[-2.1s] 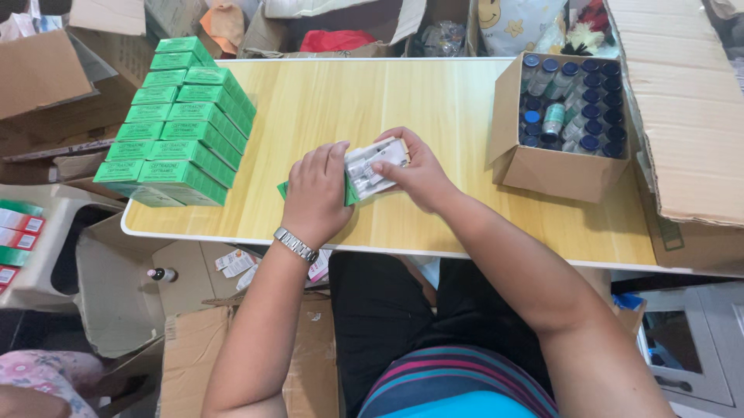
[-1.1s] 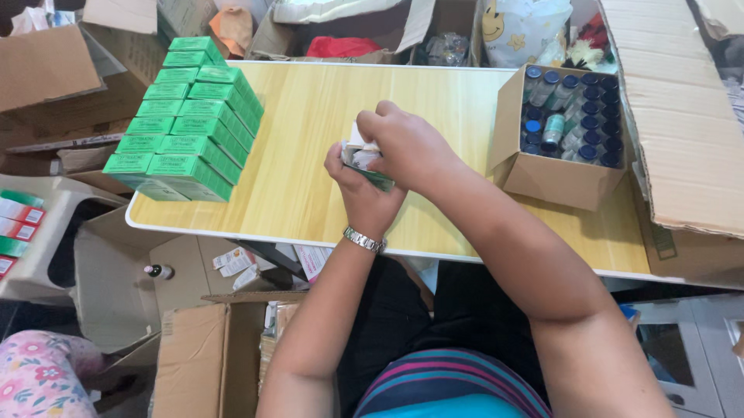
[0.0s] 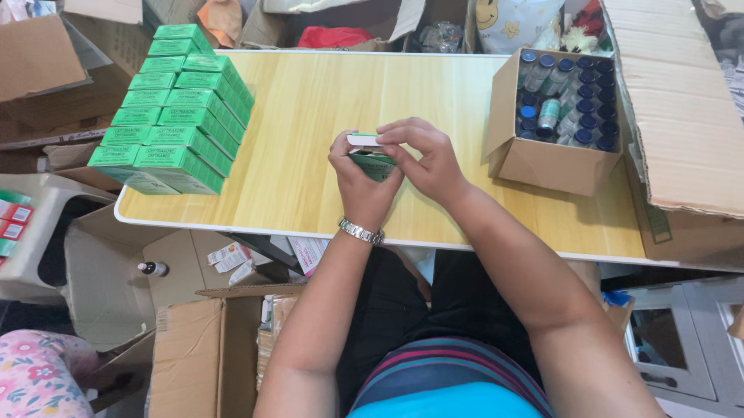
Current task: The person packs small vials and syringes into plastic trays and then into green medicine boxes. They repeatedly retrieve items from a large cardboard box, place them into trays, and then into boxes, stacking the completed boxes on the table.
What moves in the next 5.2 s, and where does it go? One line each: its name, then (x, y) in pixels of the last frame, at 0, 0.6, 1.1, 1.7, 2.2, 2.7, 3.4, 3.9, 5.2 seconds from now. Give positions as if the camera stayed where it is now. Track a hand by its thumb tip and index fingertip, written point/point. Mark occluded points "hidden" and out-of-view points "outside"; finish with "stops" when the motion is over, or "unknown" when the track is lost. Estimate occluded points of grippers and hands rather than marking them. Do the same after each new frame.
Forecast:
green medicine box: (372, 158) (367, 157) (375, 152) (294, 74) (223, 66) (219, 60) hidden hidden hidden
long cardboard box of cartons and trays: (238, 354) (238, 354) (238, 354) (238, 354) (238, 354) (238, 354) (259, 370) (228, 372) (227, 374)
left hand: (401, 160)/(350, 137) (403, 161)/(345, 138) (401, 164)/(361, 150) (361, 180)/(311, 166) (358, 187)/(306, 170) (341, 173)/(305, 158) (282, 354)/(272, 360) (316, 377)/(330, 365) (225, 301)/(220, 299)
right hand: (388, 151)/(382, 138) (382, 153)/(381, 146) (379, 168)/(384, 157) (303, 82)/(308, 64) (239, 68)/(236, 59) (264, 106)/(276, 103) (326, 327)/(323, 319) (318, 335)/(302, 338) (362, 220)/(375, 190)

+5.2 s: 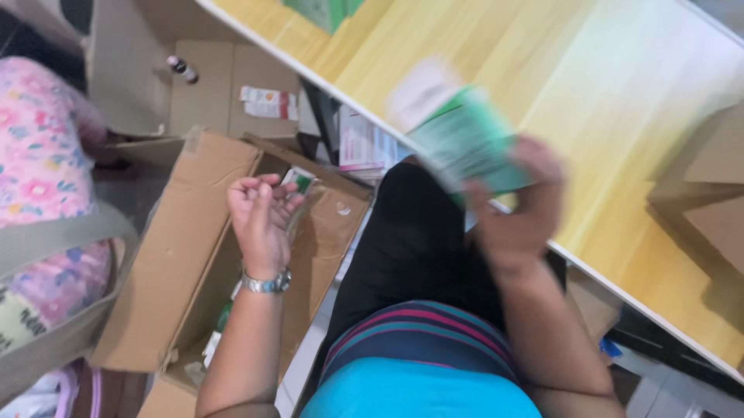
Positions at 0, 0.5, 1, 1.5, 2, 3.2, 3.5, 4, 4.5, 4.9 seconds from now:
green medicine box with Rx label: (463, 142) (540, 116) stops
stack of white plastic trays: (267, 227) (267, 227) (279, 213) (297, 212) (286, 235) (337, 212) (343, 226) (340, 213) (344, 205) (356, 211)
stack of white plastic trays: hidden hidden hidden hidden hidden (243, 247) (258, 219) (257, 243) stops
long cardboard box of cartons and trays: (238, 273) (247, 274) (236, 268) (239, 269) (225, 265) (233, 247) (228, 261) (214, 268) (214, 277) (214, 277)
left hand: (262, 195)/(255, 188) (304, 271)/(282, 253) (296, 232)/(276, 209) (298, 224)/(278, 201) (297, 256)/(276, 218) (258, 258)/(244, 224) (272, 232)/(240, 210) (350, 253)/(318, 185) (355, 233)/(323, 175) (378, 247)/(339, 176)
right hand: (467, 187)/(512, 163) (417, 211)/(434, 205) (324, 266)/(316, 256) (339, 260)/(323, 251) (298, 258)/(273, 207) (341, 241)/(333, 193) (339, 242)/(343, 194) (337, 223)/(343, 178) (380, 245)/(375, 234) (382, 239)/(377, 232)

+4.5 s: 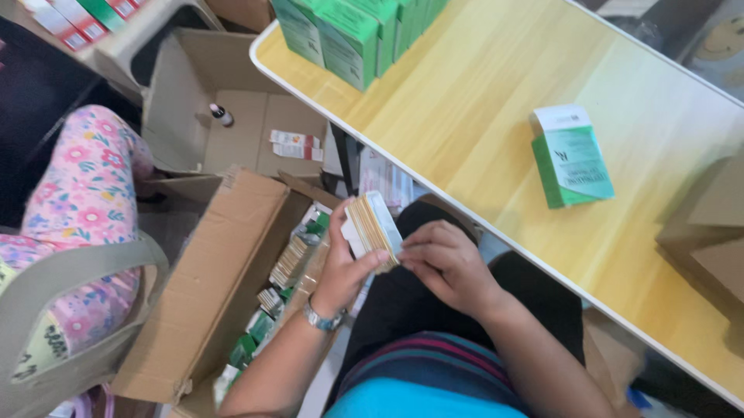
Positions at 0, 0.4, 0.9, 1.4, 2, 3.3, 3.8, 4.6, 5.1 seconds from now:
stack of white plastic trays: (372, 230) (385, 237) (395, 249) (377, 240) (385, 231) (396, 237) (360, 211) (395, 104) (408, 101)
single white plastic tray: hidden hidden hidden hidden hidden hidden (405, 222) (499, 164) (481, 166)
left hand: (383, 256)/(354, 202) (405, 270)/(369, 203) (406, 265)/(385, 212) (389, 251)/(377, 215) (397, 248)/(387, 218) (407, 253)/(396, 229) (353, 224)/(332, 185) (403, 136)/(372, 119) (440, 194)/(466, 172)
right hand: (407, 268)/(404, 258) (408, 263)/(404, 256) (409, 262)/(401, 259) (396, 262)/(391, 256) (403, 253)/(399, 244) (406, 242)/(400, 249) (433, 234)/(423, 242) (493, 203)/(502, 200) (514, 215)/(509, 205)

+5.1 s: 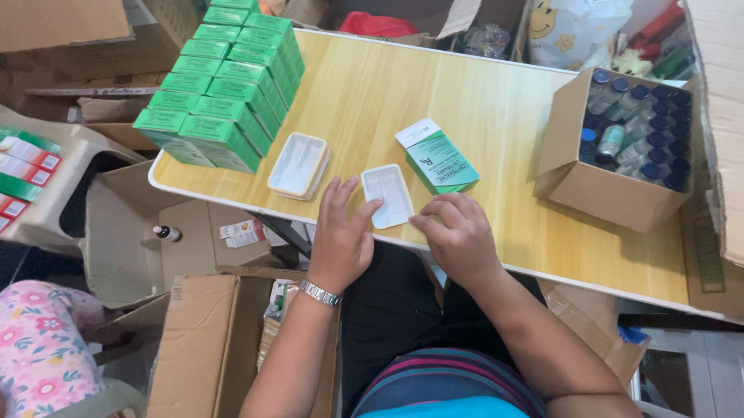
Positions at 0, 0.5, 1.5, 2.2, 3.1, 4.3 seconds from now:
glass vial with teal label: (610, 142) (610, 142) hidden (402, 202) hidden (382, 201)
left hand: (365, 229)/(376, 204) (398, 235)/(391, 208) (402, 241)/(366, 186) (407, 230)/(384, 213) (402, 227)/(384, 220) (405, 240)/(395, 211)
right hand: (425, 226)/(416, 220) (438, 221)/(440, 216) (608, 148)/(606, 127) (395, 173)/(402, 194) (372, 192)/(400, 186) (712, 239)/(727, 232)

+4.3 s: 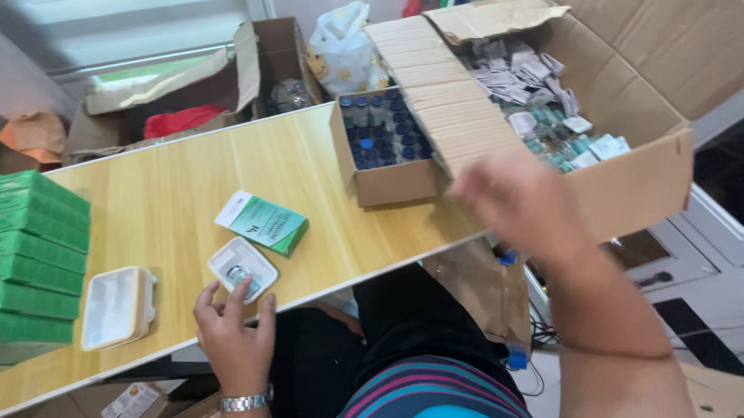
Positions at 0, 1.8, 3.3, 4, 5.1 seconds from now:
green medicine box with Rx label: (267, 223) (267, 223) (250, 225) (285, 218) (285, 212)
single white plastic tray: (243, 269) (188, 307) (155, 324) (135, 323) (150, 341)
glass vial with teal label: (241, 278) (241, 278) (241, 278) (205, 280) (229, 285)
clear ampoule with teal label: hidden hidden (240, 275) (213, 289) (237, 297)
left hand: (272, 303)/(246, 283) (255, 290)/(232, 279) (251, 300)/(229, 289) (217, 308)/(188, 282) (241, 305)/(189, 283)

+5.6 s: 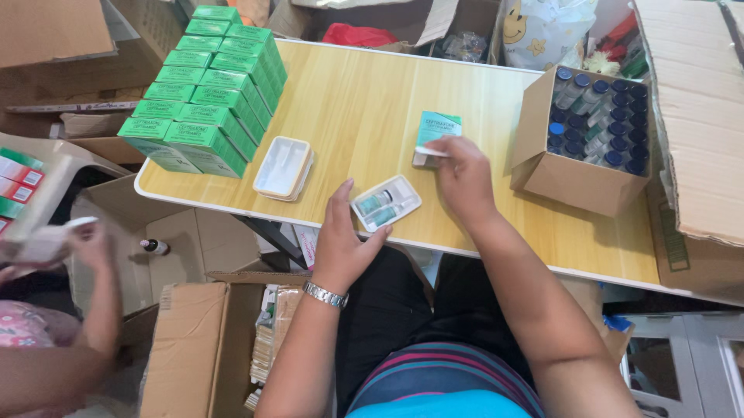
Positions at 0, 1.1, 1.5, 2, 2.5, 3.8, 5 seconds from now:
green medicine box with Rx label: (438, 137) (341, 189) (350, 202) (344, 201) (341, 212) (310, 259) (326, 255)
single white plastic tray: (386, 203) (416, 200) stops
glass vial with teal label: (374, 202) hidden hidden hidden hidden (401, 204) (401, 204)
clear ampoule with teal label: (386, 214) hidden hidden hidden hidden (414, 214) (414, 214)
left hand: (388, 229)/(351, 183) (321, 197)/(306, 176) (324, 202)/(318, 178) (320, 207)/(316, 184) (320, 216)/(317, 195) (289, 265)/(282, 239) (308, 242)/(303, 213)
right hand: (443, 158)/(432, 148) (388, 215)/(394, 182) (387, 245)/(396, 181) (377, 250)/(398, 199) (372, 260)/(394, 189) (343, 304)/(361, 238) outside

